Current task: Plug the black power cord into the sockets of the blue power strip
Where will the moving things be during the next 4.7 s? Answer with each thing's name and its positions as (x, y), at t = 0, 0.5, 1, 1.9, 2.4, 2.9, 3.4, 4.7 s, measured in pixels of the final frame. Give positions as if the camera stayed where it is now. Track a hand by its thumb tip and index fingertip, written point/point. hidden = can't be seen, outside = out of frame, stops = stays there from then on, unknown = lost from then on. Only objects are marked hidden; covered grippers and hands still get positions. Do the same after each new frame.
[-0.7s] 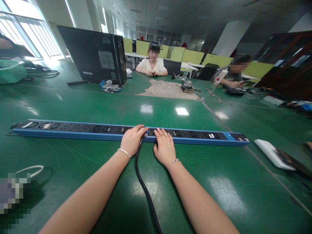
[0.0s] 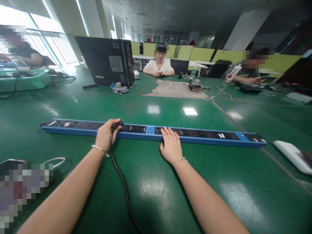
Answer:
black power cord with plug: (115, 163) (115, 165) (116, 165) (140, 164) (141, 165) (142, 165) (142, 166) (185, 167)
left hand: (121, 126)/(120, 121) (125, 129)/(126, 125) (125, 131)/(126, 127) (149, 129)/(151, 123) (151, 131)/(153, 126) (148, 132)/(153, 128) (142, 133)/(144, 124) (145, 134)/(147, 128)

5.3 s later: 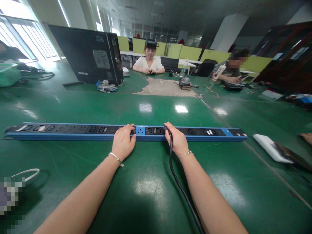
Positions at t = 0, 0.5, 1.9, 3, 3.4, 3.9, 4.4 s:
black power cord with plug: (171, 165) (170, 166) (167, 168) (202, 170) (202, 169) (229, 173) (231, 171)
right hand: (167, 131)/(164, 124) (166, 131)/(164, 124) (170, 132)/(167, 124) (202, 134)/(200, 128) (201, 135)/(199, 128) (230, 134)/(229, 129) (228, 133)/(226, 128)

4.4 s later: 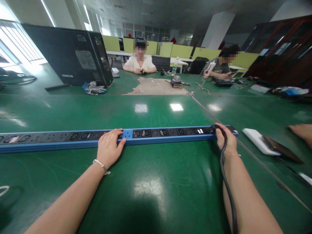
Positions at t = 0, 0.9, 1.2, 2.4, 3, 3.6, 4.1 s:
black power cord with plug: (222, 168) (236, 170) (234, 168) (231, 170) (222, 171) (223, 171) (201, 171)
right hand: (217, 130)/(216, 124) (238, 131)/(237, 124) (229, 130)/(227, 125) (237, 128)/(236, 122) (217, 130)/(215, 125) (224, 128)/(221, 124) (196, 130)/(194, 125)

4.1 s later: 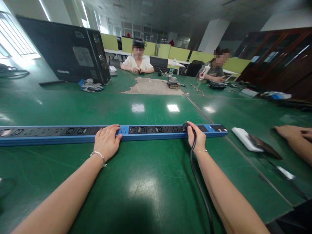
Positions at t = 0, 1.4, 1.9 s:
black power cord with plug: (192, 165) (159, 166) (152, 165)
right hand: (189, 127)/(187, 123) (154, 128)/(151, 122) (150, 127)/(148, 122)

